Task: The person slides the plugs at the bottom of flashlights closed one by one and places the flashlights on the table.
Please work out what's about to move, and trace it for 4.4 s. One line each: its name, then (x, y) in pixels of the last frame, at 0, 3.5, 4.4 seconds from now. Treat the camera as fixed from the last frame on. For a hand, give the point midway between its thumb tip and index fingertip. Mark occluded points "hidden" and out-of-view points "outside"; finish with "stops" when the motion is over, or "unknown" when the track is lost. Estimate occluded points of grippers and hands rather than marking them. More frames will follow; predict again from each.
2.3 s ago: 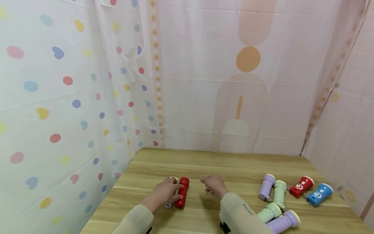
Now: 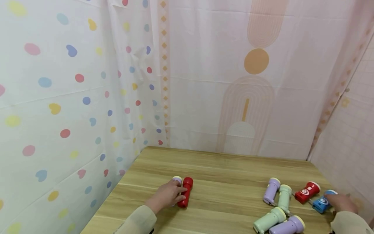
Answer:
blue flashlight with white rim: (324, 202) (311, 179) (285, 174)

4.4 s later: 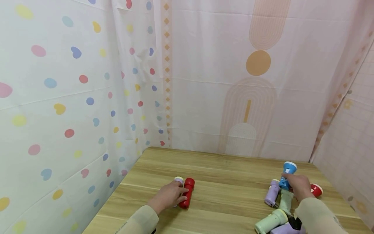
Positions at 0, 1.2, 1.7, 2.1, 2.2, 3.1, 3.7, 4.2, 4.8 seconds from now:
blue flashlight with white rim: (287, 175) (265, 177) (257, 177) (249, 177) (246, 177) (234, 178) (227, 179) (222, 178) (218, 178)
left hand: (179, 194) (179, 195) (181, 193) (184, 189) (185, 189) (195, 185) (199, 184) (204, 184) (207, 186)
right hand: (276, 177) (255, 176) (248, 176) (240, 176) (237, 177) (224, 177) (218, 177) (214, 177) (208, 177)

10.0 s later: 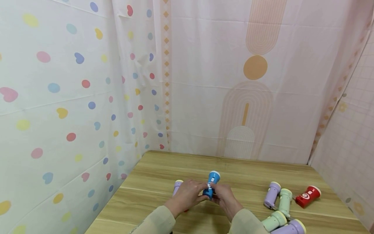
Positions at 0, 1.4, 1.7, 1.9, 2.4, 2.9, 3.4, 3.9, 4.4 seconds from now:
blue flashlight with white rim: (211, 185) (207, 188) (206, 193) (205, 195) (199, 198) stops
left hand: (200, 193) (189, 184) (182, 182) (180, 182) (177, 183) (177, 183) (177, 185) (180, 187) (182, 189)
right hand: (203, 184) (200, 188) (200, 193) (198, 194) (193, 197) (192, 197) (195, 196) (196, 194) (199, 191)

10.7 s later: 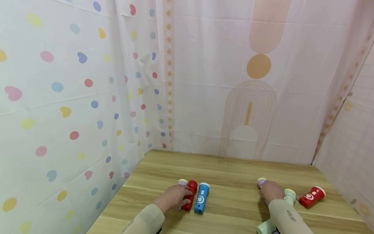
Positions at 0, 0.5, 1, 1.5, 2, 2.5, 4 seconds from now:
purple flashlight with yellow rim: (264, 189) (260, 185) (254, 182) (247, 180) (240, 180) (236, 181) (222, 185)
left hand: (183, 197) (183, 197) (182, 197) (183, 197) (183, 197) (183, 197) (207, 191)
right hand: (254, 192) (250, 188) (243, 183) (238, 182) (231, 181) (226, 181) (213, 185)

